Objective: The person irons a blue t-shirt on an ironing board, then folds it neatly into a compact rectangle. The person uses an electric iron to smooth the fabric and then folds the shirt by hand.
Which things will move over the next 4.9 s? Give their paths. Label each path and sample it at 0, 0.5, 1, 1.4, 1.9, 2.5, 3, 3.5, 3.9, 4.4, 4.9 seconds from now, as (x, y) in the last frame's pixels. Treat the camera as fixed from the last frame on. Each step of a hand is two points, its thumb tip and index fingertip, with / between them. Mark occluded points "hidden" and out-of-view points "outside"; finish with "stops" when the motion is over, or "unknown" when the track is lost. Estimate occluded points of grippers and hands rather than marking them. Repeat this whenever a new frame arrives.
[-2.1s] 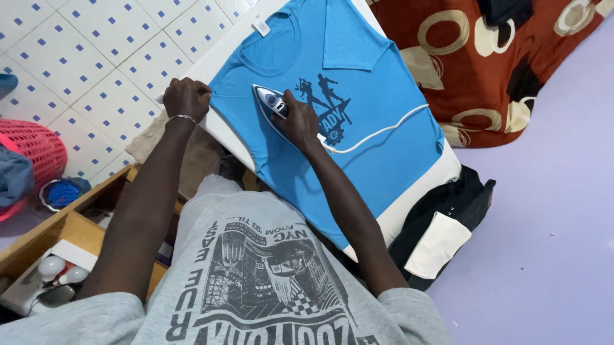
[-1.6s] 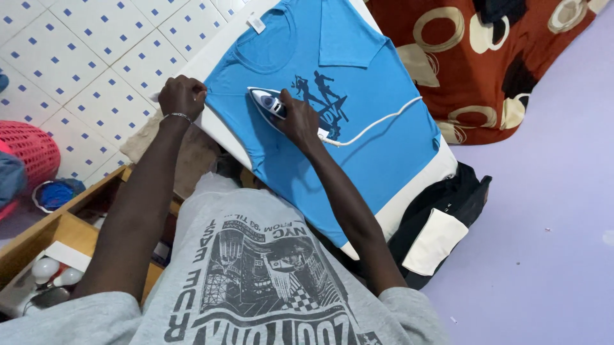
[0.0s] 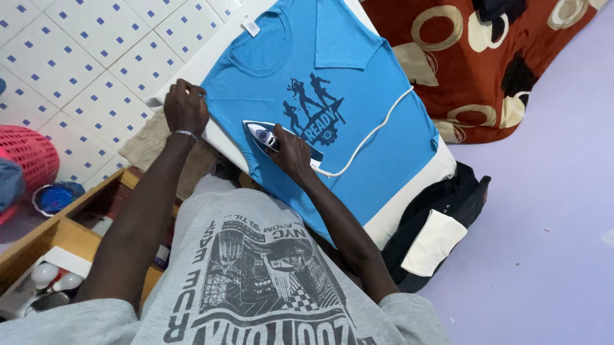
blue and white electric iron: (277, 143) (253, 116) (250, 111) (257, 107) (279, 107) (317, 90) (325, 24) (326, 15) (323, 13) (325, 18) (346, 25)
left hand: (201, 100)/(202, 94) (255, 180)/(265, 167) (270, 168)/(273, 151) (266, 172)/(271, 156) (256, 170)/(268, 159) (268, 146)/(272, 141) (281, 19)/outside outside outside outside outside
right hand: (268, 148)/(276, 135) (244, 124)/(245, 101) (238, 117)/(242, 99) (245, 112)/(252, 93) (267, 113)/(278, 95) (310, 85)/(327, 83) (316, 18)/(334, 14) (315, 15)/(333, 9) (313, 15)/(330, 6) (315, 19)/(331, 7) (334, 33)/(347, 20)

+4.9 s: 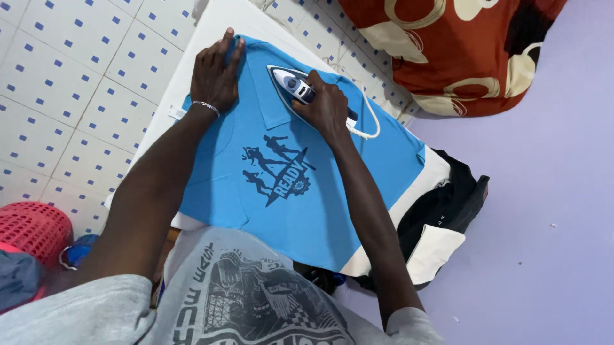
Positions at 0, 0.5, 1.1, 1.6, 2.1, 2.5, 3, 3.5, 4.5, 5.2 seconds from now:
blue and white electric iron: (306, 94) (311, 99) (328, 103) (294, 109) (296, 115) (298, 103) (309, 100) (314, 119) (331, 149) (422, 177)
left hand: (229, 74)/(243, 44) (236, 78)/(246, 47) (226, 74)/(244, 46) (232, 76)/(245, 48) (231, 73)/(245, 47) (233, 78)/(245, 49) (229, 78)/(245, 49) (229, 75)/(244, 46) (233, 59)/(246, 36) (334, 203)/(350, 190)
right hand: (294, 104)/(306, 89) (301, 108)/(312, 93) (315, 111)/(327, 95) (282, 121)/(286, 98) (288, 132)/(285, 109) (290, 117)/(291, 95) (298, 116)/(305, 95) (305, 134)/(306, 113) (325, 159)/(316, 150) (430, 189)/(425, 174)

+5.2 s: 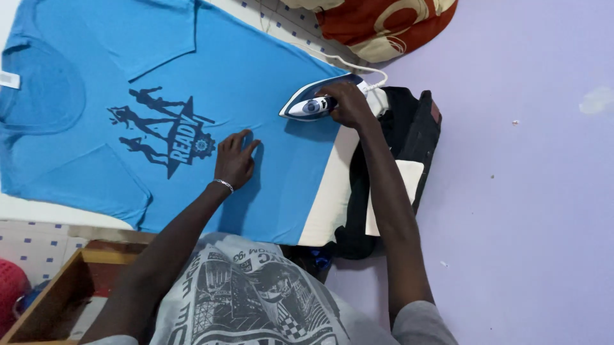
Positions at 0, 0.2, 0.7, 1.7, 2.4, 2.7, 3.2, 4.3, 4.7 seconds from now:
blue and white electric iron: (321, 101) (346, 102) (398, 107) (401, 119) (396, 122) (406, 130) stops
blue printed t-shirt: (178, 129) (178, 129) (178, 129) (178, 129) (178, 129) (178, 129) (195, 148) (203, 151) (206, 150)
left hand: (247, 161)/(257, 142) (269, 171)/(280, 155) (289, 175)/(301, 160) (289, 174)/(300, 157) (291, 179)/(301, 159) (289, 197)/(293, 170) (280, 234)/(287, 209) (282, 243)/(291, 231) (289, 245)/(297, 231)
right hand: (335, 111)/(320, 96) (353, 109)/(344, 97) (405, 108)/(401, 99) (419, 107)/(416, 98) (421, 116)/(423, 102) (379, 177)/(386, 178) (310, 232)/(316, 226) (309, 239)/(315, 233) (303, 235)/(313, 230)

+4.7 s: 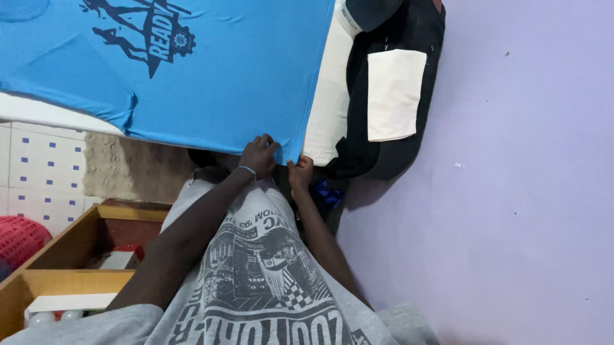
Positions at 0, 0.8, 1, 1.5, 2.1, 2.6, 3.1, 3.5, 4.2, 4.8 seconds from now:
blue printed t-shirt: (171, 62) (173, 50) (171, 47) (170, 34) (165, 12) outside outside outside outside outside
left hand: (271, 162)/(278, 146) (295, 140)/(290, 134) (294, 145)/(294, 123) (295, 144)/(301, 116) (281, 115)/(285, 91) (223, 96)/(224, 73) (146, 93)/(151, 76) (88, 88)/(97, 77) (2, 4)/(15, 22) (22, 10)/(25, 28)
right hand: (288, 160)/(299, 156) (288, 162)/(294, 149) (305, 133)/(306, 127) (306, 50)/(322, 31) outside outside outside outside outside outside

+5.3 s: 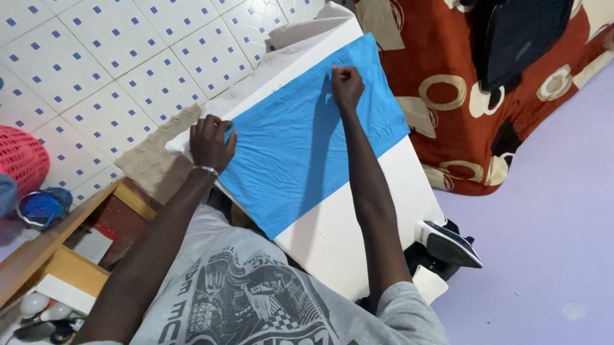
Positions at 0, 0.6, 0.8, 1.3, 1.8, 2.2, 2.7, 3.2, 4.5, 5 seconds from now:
blue printed t-shirt: (307, 134) (303, 135) (304, 135) (304, 134) (315, 127) (310, 147) (300, 158) (303, 163) (292, 155) (301, 128)
left hand: (235, 134)/(231, 126) (258, 116)/(248, 120) (252, 114)/(244, 117) (255, 121)/(246, 123) (250, 131)/(236, 127) (230, 137)/(218, 138) (222, 151)/(211, 146) (223, 149)/(213, 144) (249, 250)/(255, 247) (301, 176)/(307, 174)
right hand: (335, 67)/(340, 73) (327, 67)/(329, 74) (323, 66)/(326, 72) (342, 59)/(345, 64) (291, 142)/(294, 138) (290, 215)/(309, 221) (275, 230)/(280, 232) (280, 240)/(282, 238) (258, 247)/(260, 246) (325, 190)/(329, 181)

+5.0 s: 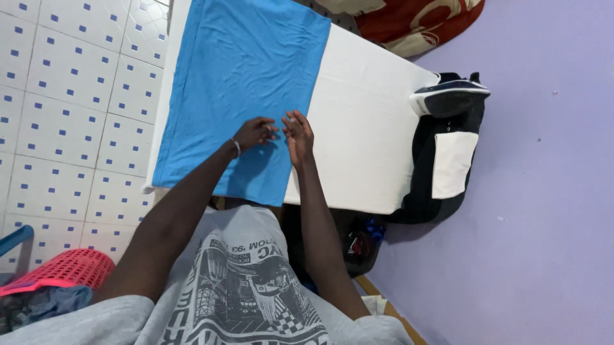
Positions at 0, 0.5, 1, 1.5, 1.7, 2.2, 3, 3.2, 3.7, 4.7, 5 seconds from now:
blue printed t-shirt: (242, 101) (242, 101) (242, 101) (242, 101) (242, 101) (242, 101) (242, 101) (242, 101) (242, 101) (271, 97) (280, 86)
left hand: (269, 127)/(274, 120) (204, 35)/(202, 19) (226, 35)/(214, 2) (222, 16)/outside (201, 2)/outside (224, 54)/(214, 22) (205, 120)/(192, 92) (205, 130)/(191, 101) (213, 151)/(201, 126) (276, 190)/(283, 167) (307, 185)/(318, 159)
right hand: (294, 121)/(295, 111) (304, 72)/(318, 59) (274, 45)/(293, 25) (273, 34)/(289, 13) (279, 29)/(297, 9) (253, 69)/(269, 45) (266, 139)/(285, 122) (268, 155)/(286, 139) (284, 186)/(300, 177) (303, 188)/(303, 186) (308, 176)/(317, 164)

